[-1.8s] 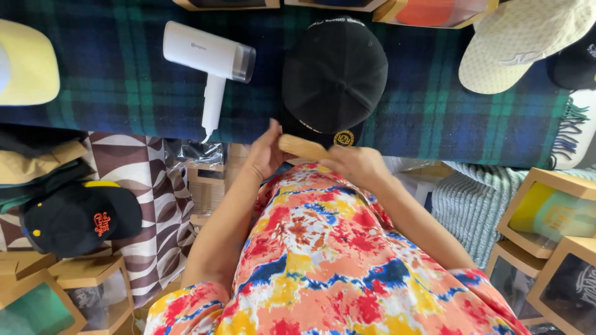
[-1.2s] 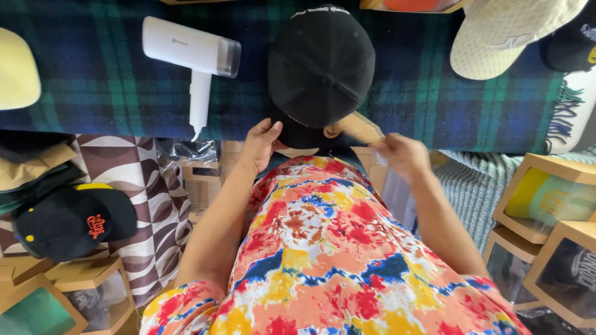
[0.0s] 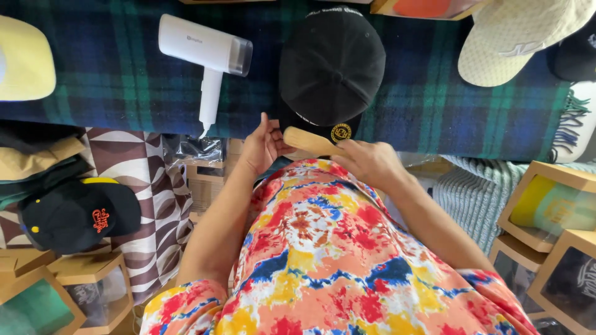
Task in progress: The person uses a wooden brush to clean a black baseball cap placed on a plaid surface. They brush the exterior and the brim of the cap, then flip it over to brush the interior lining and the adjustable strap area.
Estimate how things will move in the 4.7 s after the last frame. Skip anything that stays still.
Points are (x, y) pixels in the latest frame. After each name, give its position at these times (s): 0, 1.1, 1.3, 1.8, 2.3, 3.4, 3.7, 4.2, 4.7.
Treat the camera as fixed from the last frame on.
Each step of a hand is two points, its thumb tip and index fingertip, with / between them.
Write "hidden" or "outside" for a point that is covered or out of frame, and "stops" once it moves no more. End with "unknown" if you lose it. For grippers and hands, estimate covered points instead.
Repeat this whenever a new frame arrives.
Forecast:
wooden brush: (312, 142) (333, 142) (396, 121) (329, 145) (337, 144) (381, 105) (431, 83) (433, 92) (431, 61)
left hand: (262, 114)/(284, 125) (289, 119)/(292, 120) (287, 121)/(287, 122) (287, 122)/(288, 126) (287, 123)/(286, 129) (288, 122)/(288, 128) (284, 122)/(286, 125) (284, 123)/(287, 128) (295, 137)/(291, 148)
right hand: (334, 159)/(338, 147) (356, 155)/(356, 148) (410, 141)/(414, 135) (353, 154)/(357, 149) (356, 156)/(360, 154) (392, 130)/(406, 137) (429, 111)/(434, 125) (432, 120)/(442, 131) (421, 94)/(413, 107)

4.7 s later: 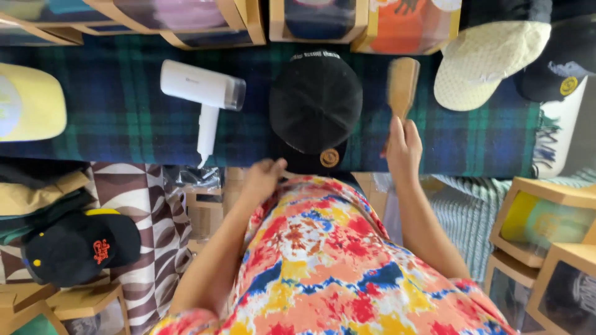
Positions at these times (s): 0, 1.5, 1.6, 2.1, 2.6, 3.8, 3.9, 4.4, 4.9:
wooden brush: (402, 90) (245, 136) (288, 170) (268, 152) (325, 155) (260, 113) (311, 111) (277, 86) (301, 97)
left hand: (285, 162)/(282, 172) (233, 160)/(230, 156) (270, 178)/(271, 170) (250, 160)/(245, 155) (309, 163)/(288, 164) (260, 142)/(249, 119) (285, 137)/(295, 118) (263, 117)/(265, 96) (288, 134)/(292, 109)
right hand: (396, 120)/(391, 131) (311, 67)/(309, 50) (311, 66)/(310, 50) (312, 67)/(310, 51) (313, 62)/(310, 49) (359, 84)/(361, 69) (358, 92)/(361, 76) (358, 96)/(361, 78) (355, 97)/(359, 77)

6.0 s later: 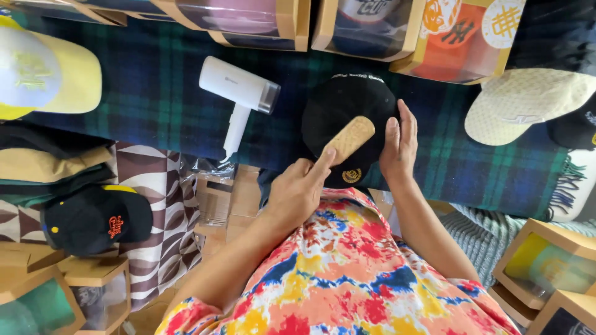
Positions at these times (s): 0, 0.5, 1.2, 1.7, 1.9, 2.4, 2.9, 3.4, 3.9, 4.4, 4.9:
wooden brush: (347, 141) (343, 140) (311, 102) (372, 67) (394, 78) (382, 119) (379, 73) (315, 73) (301, 98) (278, 137) (335, 130)
left hand: (327, 174)/(331, 152) (322, 172)/(326, 152) (287, 131)/(290, 106) (340, 82)/(349, 61) (369, 69)/(371, 72) (349, 129)/(363, 114) (347, 90)/(355, 70) (291, 81)/(289, 82) (288, 126)/(283, 106) (278, 165)/(275, 155) (354, 168)/(349, 149)
right hand: (394, 122)/(402, 103) (396, 121)/(404, 103) (399, 123)/(405, 103) (400, 124)/(403, 106) (403, 123)/(404, 111) (406, 122)/(402, 108) (407, 123)/(404, 109) (406, 121)/(398, 112) (407, 118)/(405, 107) (378, 146)/(388, 146) (352, 168)/(360, 142)

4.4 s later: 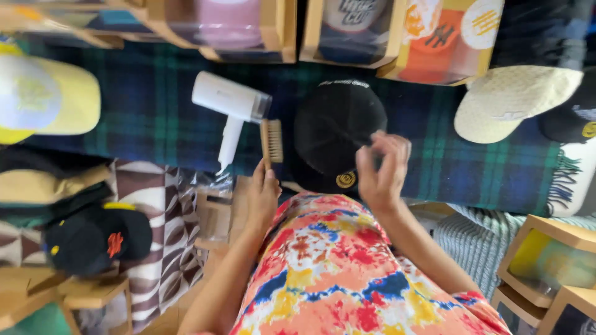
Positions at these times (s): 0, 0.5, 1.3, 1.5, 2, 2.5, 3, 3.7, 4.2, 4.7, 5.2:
wooden brush: (270, 143) (321, 133) (377, 81) (402, 105) (402, 146) (389, 153) (382, 105) (396, 152) (339, 167) (314, 167) (402, 153)
left hand: (271, 171)/(268, 161) (342, 169)/(337, 150) (301, 165)/(296, 154) (290, 154)/(286, 135) (340, 80)/(340, 74) (340, 80)/(339, 74) (340, 80)/(339, 73) (338, 77)/(337, 74) (292, 121)/(295, 118) (298, 168)/(297, 165) (298, 168)/(299, 174)
right hand: (364, 145)/(372, 145) (338, 168)/(345, 142) (397, 104)/(392, 109) (413, 138)/(413, 132) (402, 172)/(397, 177) (387, 178)/(379, 185) (394, 129)/(395, 147) (396, 179)/(403, 189) (351, 189)/(364, 195) (334, 185)/(345, 187) (399, 174)/(407, 184)

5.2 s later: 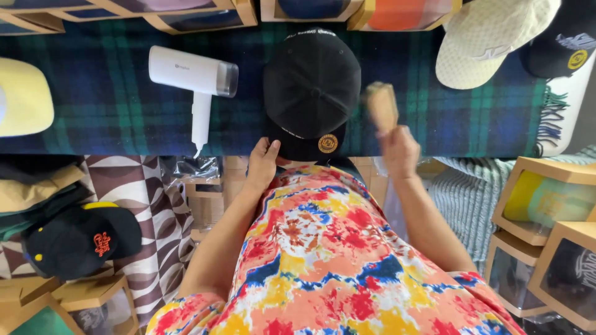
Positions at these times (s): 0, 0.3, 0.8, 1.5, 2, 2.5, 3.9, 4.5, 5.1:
wooden brush: (383, 109) (310, 163) (376, 123) (344, 154) (273, 147) (244, 142) (302, 148) (249, 121) (244, 94)
left hand: (277, 141)/(280, 147) (276, 142)/(275, 147) (276, 142)/(277, 147) (310, 180)/(315, 166) (267, 170)/(261, 167) (234, 158)/(226, 160) (267, 147)/(265, 150) (234, 123)/(226, 114) (240, 119)/(232, 131)
right hand: (382, 131)/(392, 140) (333, 177)/(332, 166) (383, 139)/(390, 145) (358, 172)/(369, 162) (360, 121)/(356, 125) (343, 123)/(325, 128) (338, 127)/(334, 132) (339, 129)/(340, 138) (332, 83)/(333, 65)

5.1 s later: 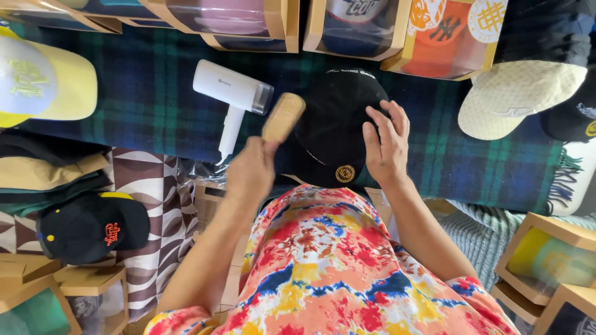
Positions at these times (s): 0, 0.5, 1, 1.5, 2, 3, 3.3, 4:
wooden brush: (282, 120) (277, 140) (274, 111) (346, 99) (307, 61) (338, 82) (307, 78) (287, 86)
left hand: (275, 142)/(264, 152) (269, 156)/(271, 168) (264, 133)/(261, 141) (327, 110)/(303, 109) (295, 72)/(275, 83) (319, 101)/(292, 108) (288, 90)/(273, 105) (271, 111)/(261, 123)
right hand: (367, 125)/(370, 109) (377, 115)/(374, 100) (341, 150)/(344, 135) stops

